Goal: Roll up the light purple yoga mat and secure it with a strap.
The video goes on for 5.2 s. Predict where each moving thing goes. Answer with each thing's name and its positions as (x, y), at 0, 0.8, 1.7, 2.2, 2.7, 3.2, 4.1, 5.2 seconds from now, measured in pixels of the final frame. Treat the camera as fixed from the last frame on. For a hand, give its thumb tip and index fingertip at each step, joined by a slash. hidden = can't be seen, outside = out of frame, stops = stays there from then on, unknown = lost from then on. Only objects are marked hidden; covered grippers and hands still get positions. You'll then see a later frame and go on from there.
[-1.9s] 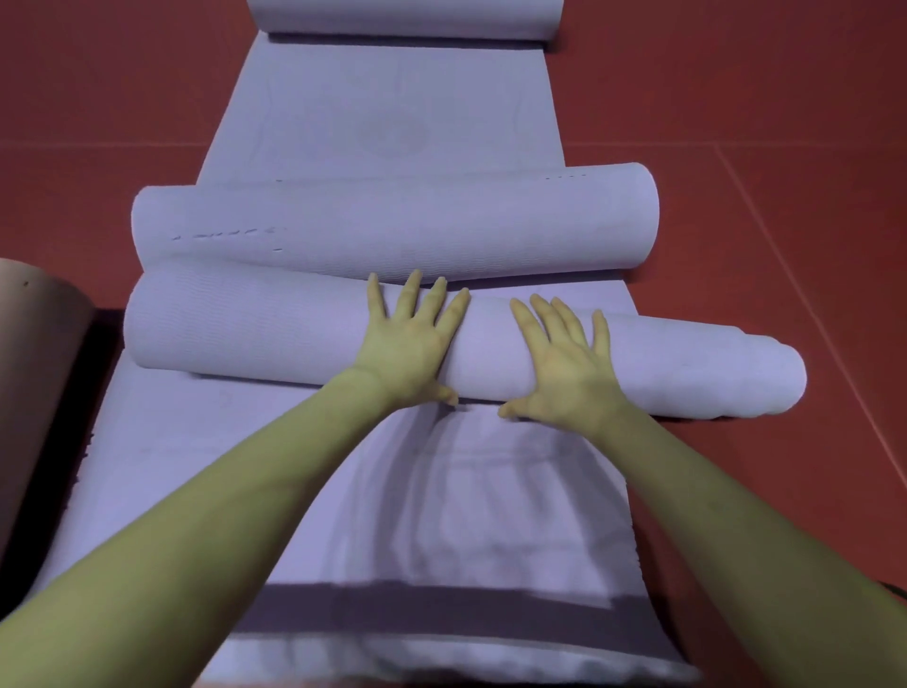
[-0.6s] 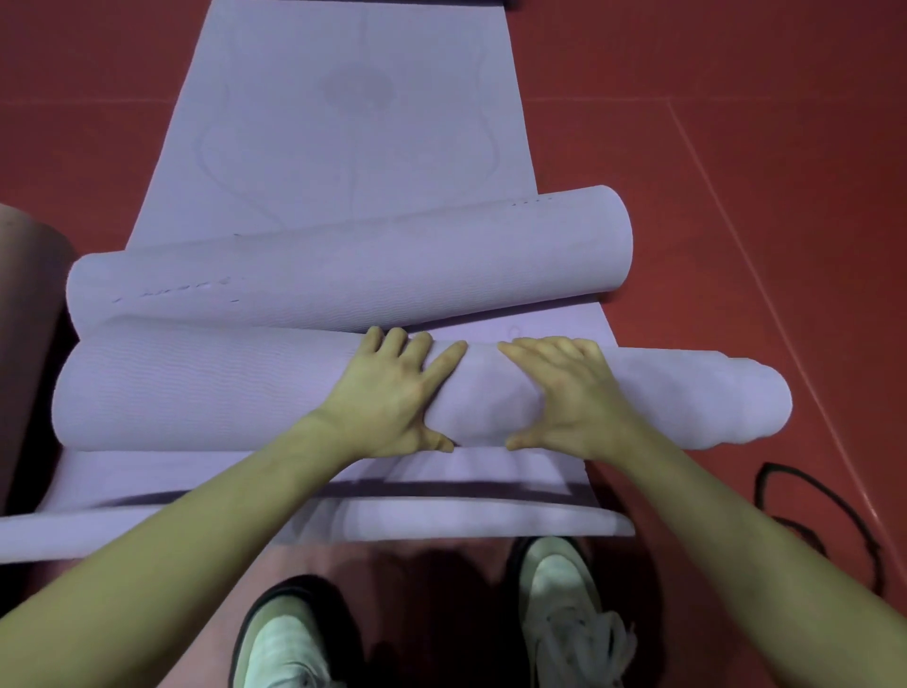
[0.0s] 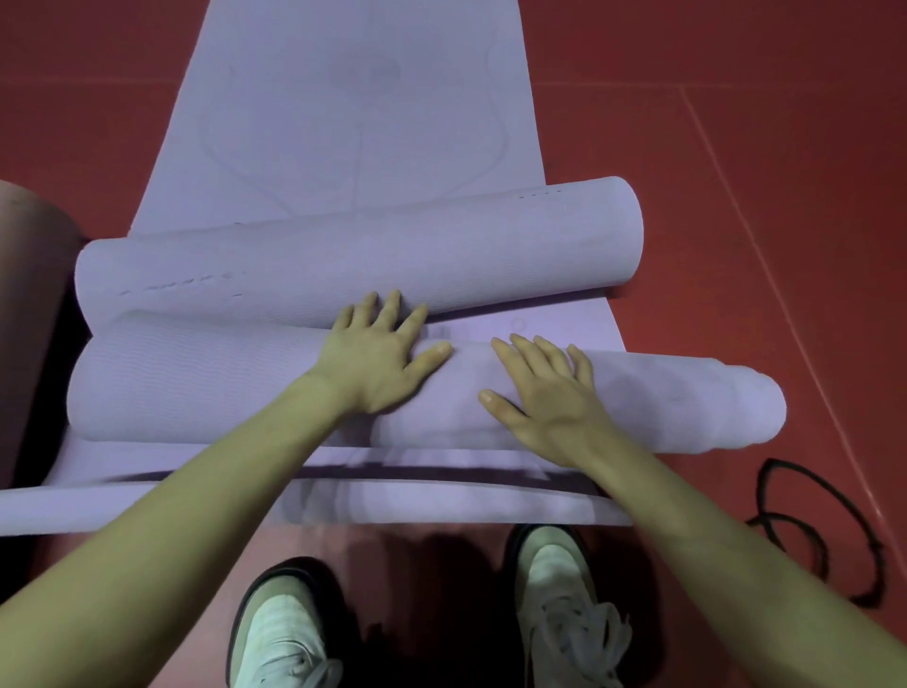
light purple yoga mat: (432, 396) (439, 352) (436, 296) (429, 277) (431, 290) (442, 348) (451, 392) (439, 317)
left hand: (448, 343)/(421, 296) (428, 242)/(402, 201) (438, 235)/(418, 204) (420, 277)/(415, 219) (408, 341)/(405, 246) (434, 405)/(429, 301) (405, 318)/(388, 283) (416, 256)/(396, 227)
right hand: (489, 396)/(494, 333) (463, 310)/(472, 292) (457, 245)/(457, 222) (456, 251)/(456, 221) (463, 354)/(465, 263) (488, 410)/(488, 308) (451, 388)/(449, 352) (449, 235)/(448, 198)

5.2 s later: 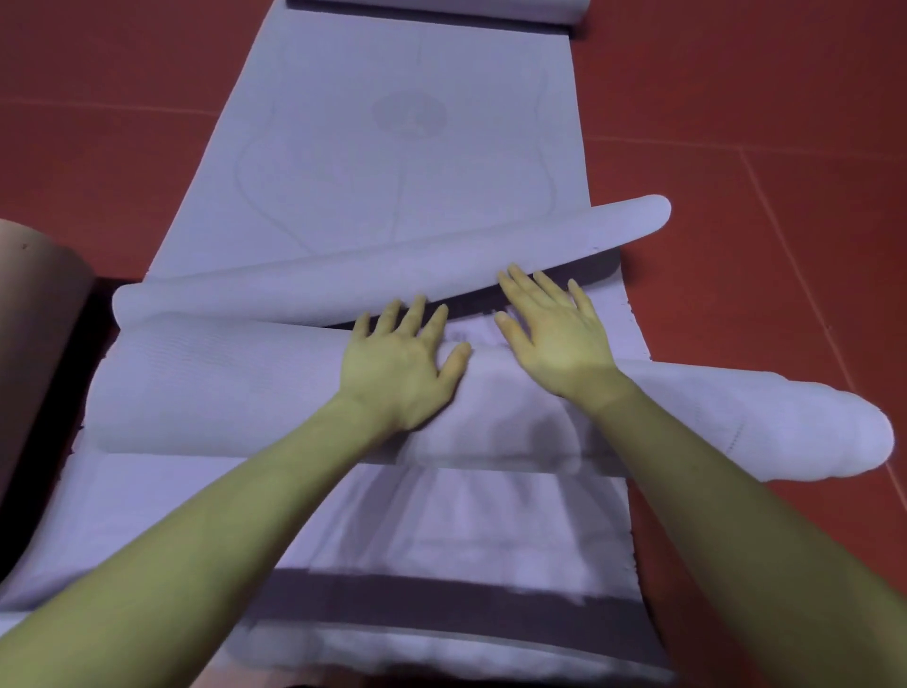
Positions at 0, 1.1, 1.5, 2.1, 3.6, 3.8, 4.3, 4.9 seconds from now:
light purple yoga mat: (482, 406) (474, 353) (475, 383) (508, 488) (482, 423) (478, 406) (480, 360) (471, 320)
left hand: (465, 342)/(439, 298) (433, 407)/(450, 277) (446, 451)/(446, 335) (488, 520)/(461, 418) (433, 357)/(411, 309) (426, 323)/(403, 277) (445, 337)/(415, 305) (476, 357)/(476, 261)
right hand: (500, 314)/(500, 270) (492, 413)/(511, 292) (517, 463)/(536, 348) (537, 498)/(538, 401) (462, 350)/(467, 313) (472, 382)/(481, 339) (498, 334)/(507, 298) (521, 363)/(532, 270)

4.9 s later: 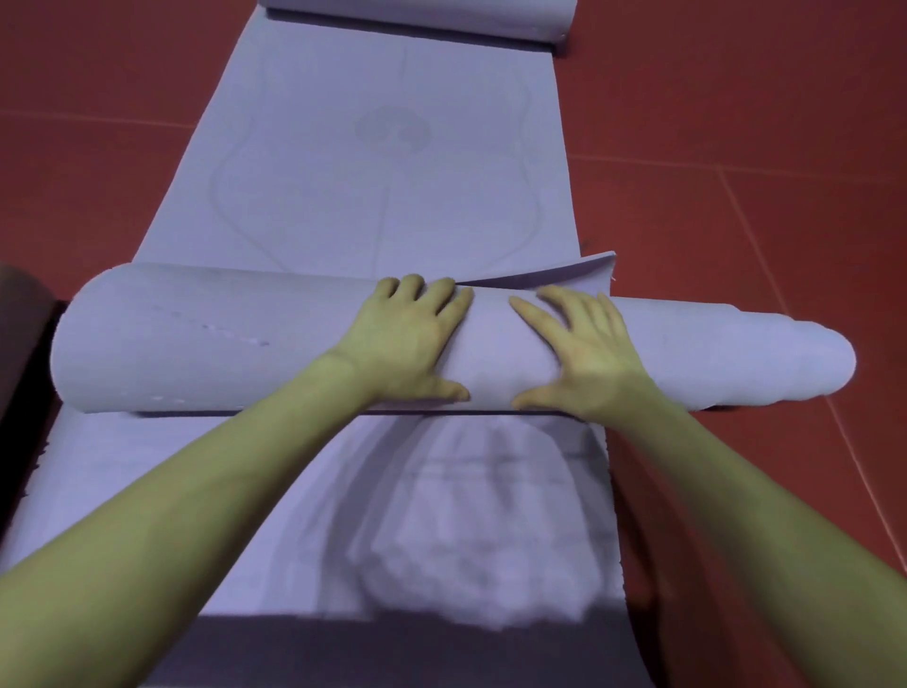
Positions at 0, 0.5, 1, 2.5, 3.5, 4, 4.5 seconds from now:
light purple yoga mat: (456, 348) (452, 320) (437, 414) (411, 442) (508, 478) (516, 479) (558, 505)
black elastic loop strap: (892, 677) (892, 677) (892, 677) (892, 677) (892, 677) outside outside
left hand: (462, 387)/(462, 287) (465, 382)/(472, 258) (443, 492)/(441, 364) (558, 527)/(556, 390) (751, 592)/(778, 473) (690, 574)/(767, 468) (755, 583)/(878, 427)
right hand: (508, 393)/(519, 296) (524, 384)/(531, 266) (530, 517)/(533, 386) (611, 536)/(638, 411) (795, 649)/(849, 638) (794, 650)/(799, 646) outside

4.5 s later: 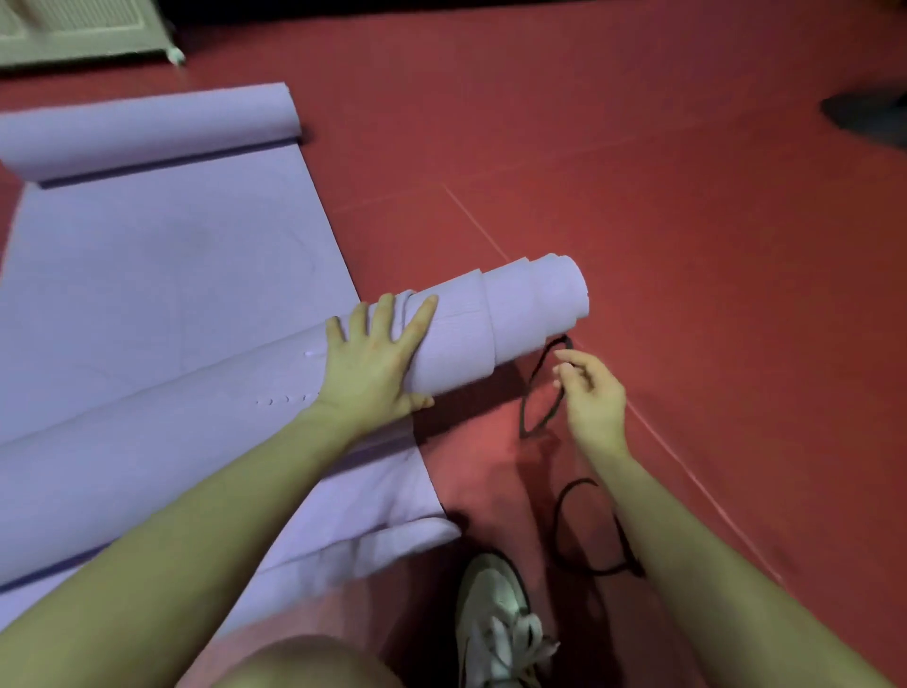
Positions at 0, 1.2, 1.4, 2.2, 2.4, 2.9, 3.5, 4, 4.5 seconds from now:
light purple yoga mat: (262, 411) (170, 161) (196, 224) (211, 266) (221, 273) (178, 266) (201, 279) (202, 317) (198, 341)

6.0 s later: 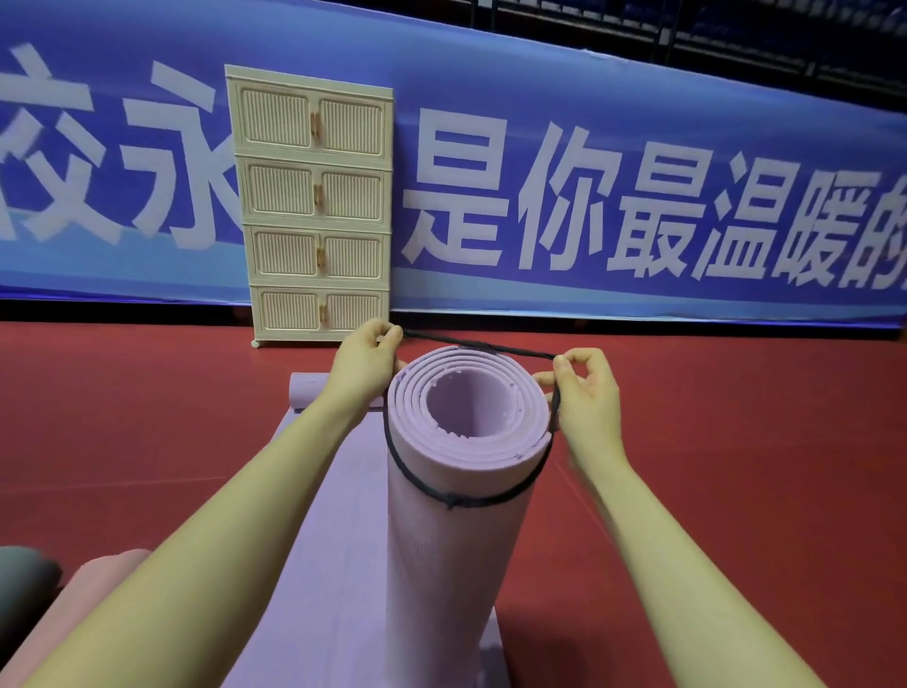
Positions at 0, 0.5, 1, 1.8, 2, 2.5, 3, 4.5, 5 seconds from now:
light purple yoga mat: (453, 553) (453, 553) (453, 553) (453, 553) (453, 553) (453, 553) (380, 419) (340, 554) (338, 569)
black elastic loop strap: (472, 421) (446, 411) (437, 457) (437, 526) (435, 528) (436, 511) (402, 466) (303, 568) (319, 550)
left hand: (393, 327)/(403, 341) (359, 361)/(366, 364) (356, 409)/(365, 418) (365, 475)/(373, 481) (374, 472)/(382, 481) (409, 474)/(392, 458) (416, 476)/(369, 414) (327, 588)/(304, 565) (319, 661)/(317, 567)
right hand: (558, 360)/(556, 364) (538, 380)/(539, 381) (521, 426)/(521, 430) (501, 501)/(499, 498) (497, 487)/(489, 487) (509, 481)/(485, 476) (408, 511)/(443, 445) (351, 615)/(340, 565) (364, 663)/(374, 570)

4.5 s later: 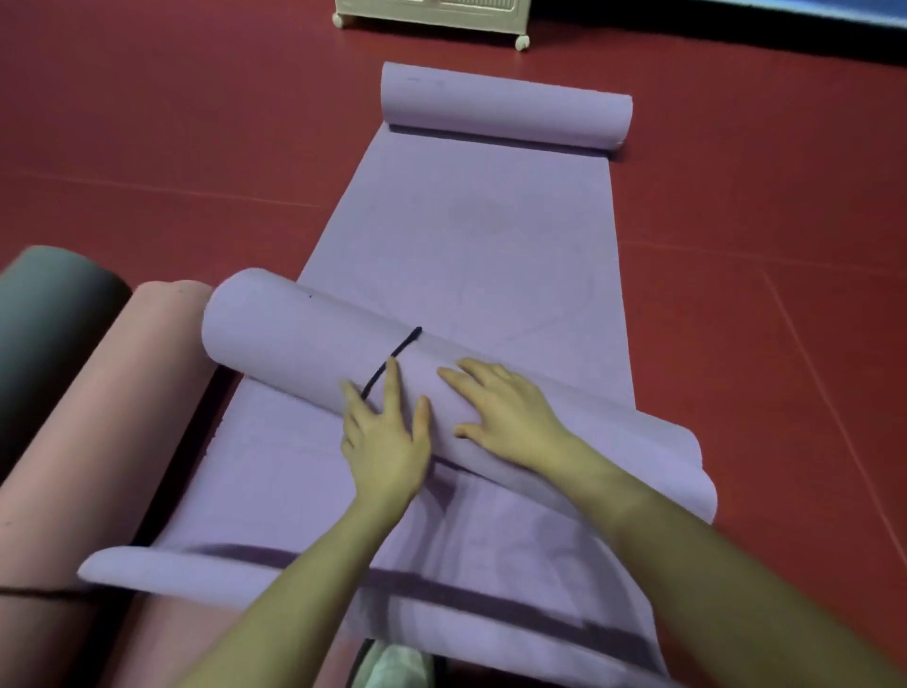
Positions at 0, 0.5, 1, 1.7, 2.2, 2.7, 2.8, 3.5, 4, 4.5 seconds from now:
light purple yoga mat: (456, 401) (454, 405) (459, 384) (475, 395) (482, 352) (493, 408) (497, 442) (509, 451) (489, 440) (224, 448)
black elastic loop strap: (393, 359) (414, 334) (419, 321) (429, 325) (440, 290) (451, 362) (454, 493) (461, 396) (437, 381) (136, 375)
left hand: (424, 397)/(393, 356) (411, 467)/(411, 355) (424, 430)/(437, 338) (435, 444)/(455, 344) (464, 395)/(477, 302) (504, 471)/(502, 375) (513, 504)/(504, 399) (492, 499)/(505, 385) (470, 506)/(482, 371) (242, 542)/(192, 352)
right hand: (455, 435)/(444, 367) (466, 485)/(489, 379) (489, 443)/(501, 359) (502, 471)/(526, 370) (509, 406)/(532, 311) (568, 467)/(561, 364) (586, 492)/(569, 384) (554, 505)/(551, 390) (552, 498)/(549, 370) (400, 481)/(317, 308)

